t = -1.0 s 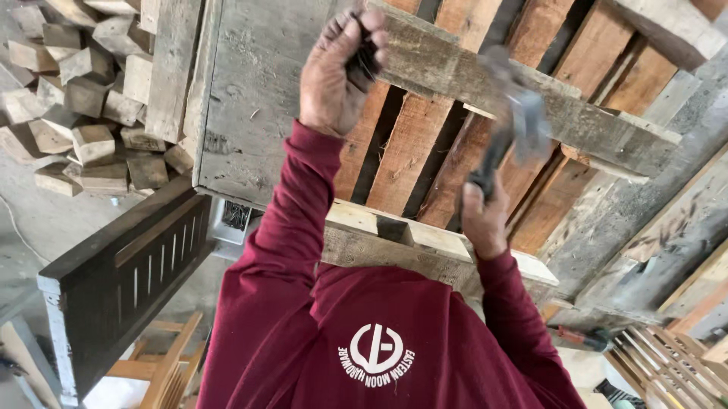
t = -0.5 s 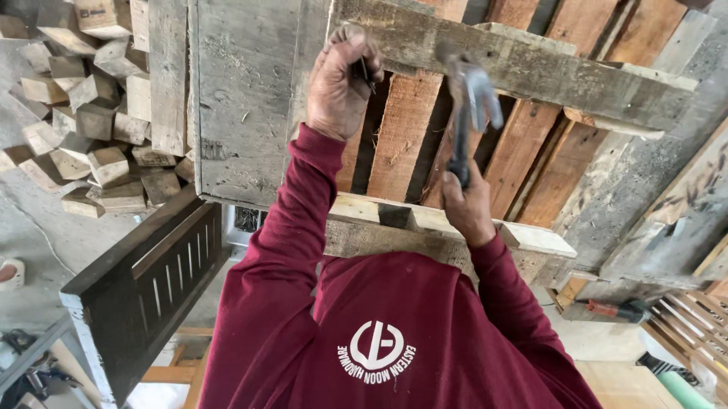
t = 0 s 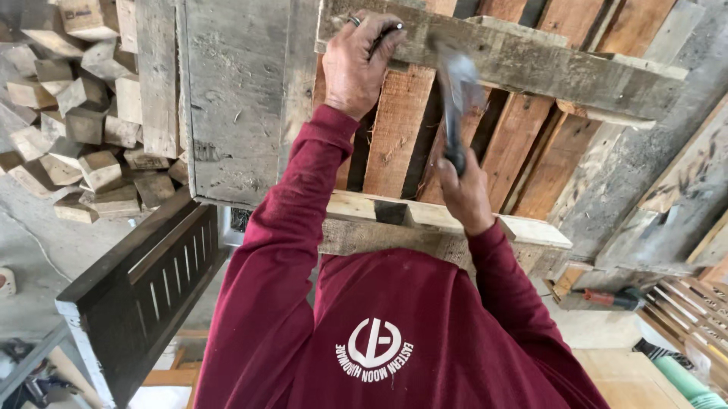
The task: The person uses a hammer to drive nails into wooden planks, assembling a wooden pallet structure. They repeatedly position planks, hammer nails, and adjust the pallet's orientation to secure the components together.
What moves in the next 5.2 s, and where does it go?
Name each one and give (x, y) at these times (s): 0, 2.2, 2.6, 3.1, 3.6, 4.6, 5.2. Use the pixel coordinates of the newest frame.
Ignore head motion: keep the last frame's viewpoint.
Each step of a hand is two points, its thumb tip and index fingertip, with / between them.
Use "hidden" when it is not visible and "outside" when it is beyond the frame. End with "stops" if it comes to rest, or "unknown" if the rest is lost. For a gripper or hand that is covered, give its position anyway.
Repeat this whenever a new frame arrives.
claw hammer with black grip: (455, 111) (446, 112) (598, 131) (551, 133) (537, 138) (651, 177) (550, 114)
bunch of nails: (384, 32) hidden hidden (499, 30) (499, 14) hidden hidden
left hand: (401, 37)/(396, 29) outside (488, 39)/(487, 44) (508, 40)/(508, 30) (516, 25)/(510, 12) outside outside
right hand: (445, 164)/(447, 163) (441, 163)/(441, 162) (533, 185)/(534, 180) (520, 184)/(509, 181) (507, 179)/(499, 177) (551, 188)/(539, 177) (548, 195)/(547, 183)

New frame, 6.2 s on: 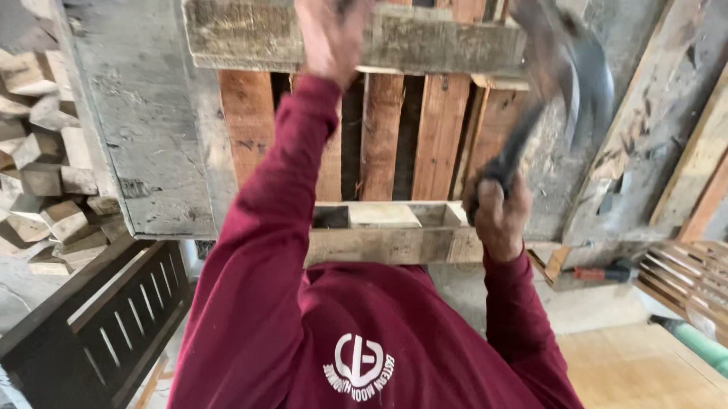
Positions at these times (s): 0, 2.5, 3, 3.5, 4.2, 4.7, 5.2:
claw hammer with black grip: (531, 117) (455, 102) hidden hidden (366, 202) (204, 198) (346, 83)
wooden pallet: (381, 74) (381, 74) (368, 141) (367, 152) (352, 154) (283, 139) (293, 109)
loose weathered wooden plank: hidden hidden hidden hidden hidden (351, 135) (406, 80)
right hand: (488, 176)/(483, 168) (451, 142)/(452, 140) unknown

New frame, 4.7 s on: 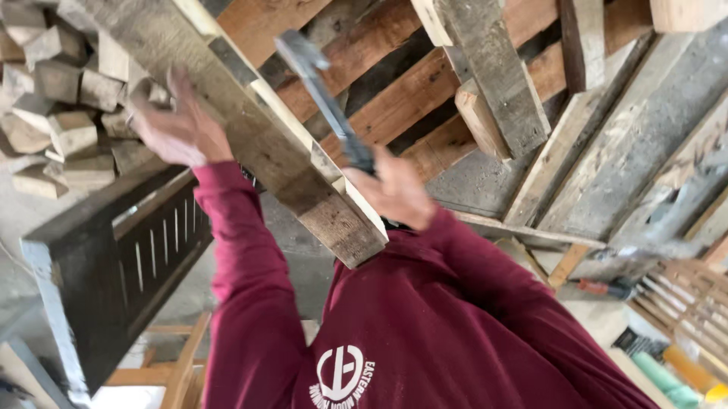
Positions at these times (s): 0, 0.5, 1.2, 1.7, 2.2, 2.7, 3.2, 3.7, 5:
claw hammer with black grip: (326, 105) (533, 10) (498, 131) (485, 91) (581, 132) (594, 163) (598, 150) (515, 125) outside
wooden pallet: (398, 74) (418, 46) (455, 87) (485, 68) (556, 96) (527, 142) (500, 119) (452, 68) outside
loose weathered wooden plank: (582, 43) (591, 24) (590, 118) (532, 147) (595, 135) (530, 152) (502, 149) (422, 100) (498, 85)
left hand: (175, 65)/(146, 77) outside (482, 13)/(460, 28) unknown
right hand: (351, 176)/(363, 163) (509, 35)/(525, 23) (478, 175)/(489, 166) (430, 116)/(422, 89) (547, 164)/(544, 159) (570, 200)/(585, 191) (569, 194)/(575, 179) (494, 182)/(499, 157) outside

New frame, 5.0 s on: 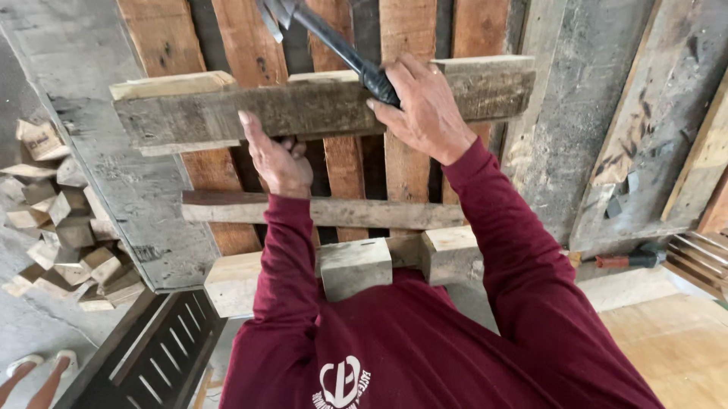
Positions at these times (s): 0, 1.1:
claw hammer with black grip: (338, 48) (503, 246)
wooden pallet: (341, 119) (362, 237)
left hand: (243, 128)/(247, 117) (303, 220)/(283, 184)
right hand: (373, 111)/(385, 87) (451, 232)/(456, 226)

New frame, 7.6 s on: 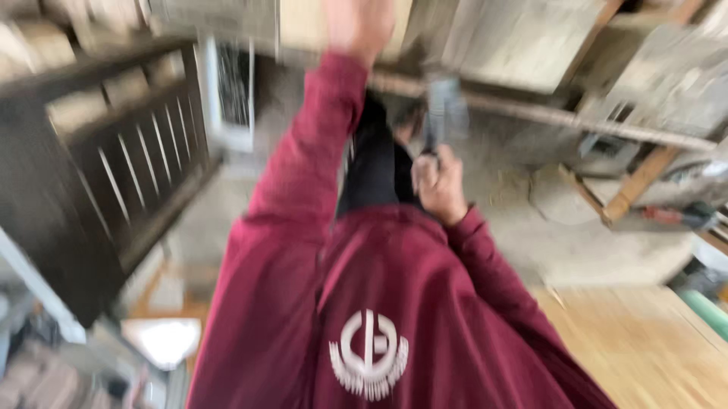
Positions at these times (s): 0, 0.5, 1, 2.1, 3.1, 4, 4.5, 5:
claw hammer with black grip: (437, 123) (438, 107) outside outside hidden hidden hidden outside
loose weathered wooden plank: hidden hidden outside outside (480, 49) (519, 77) (516, 62) (490, 57)
right hand: (425, 153)/(423, 167) (442, 140)/(437, 153) outside outside (680, 59)/outside (705, 121)/(702, 102) (712, 120)/(712, 103) (702, 118)/(700, 103)

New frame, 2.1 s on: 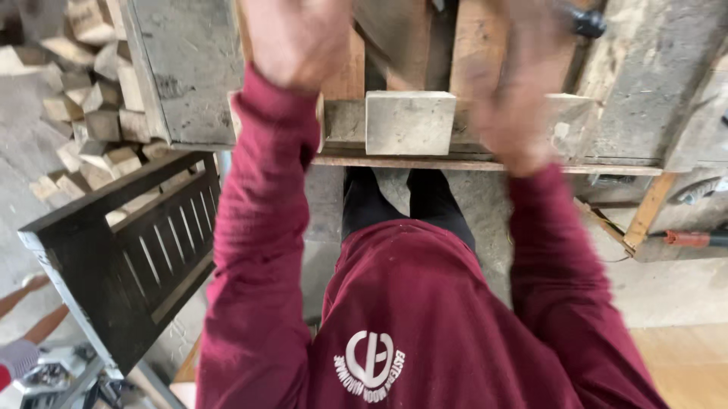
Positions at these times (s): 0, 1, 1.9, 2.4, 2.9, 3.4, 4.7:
claw hammer with black grip: (580, 20) hidden hidden hidden outside hidden hidden
loose weathered wooden plank: (392, 40) (378, 133) (422, 145) (418, 134) (403, 133) (394, 131) (403, 124)
left hand: outside (426, 158)/(423, 101) (514, 169)/(538, 116) (514, 162)/(532, 112) (513, 163)/(529, 112) (513, 165)/(534, 109) (558, 117)/(570, 123)
right hand: (480, 57)/outside (534, 118)/(563, 93) (588, 158)/(586, 143) (591, 158)/(590, 144) (586, 156)/(585, 144) (581, 159)/(582, 146) unknown

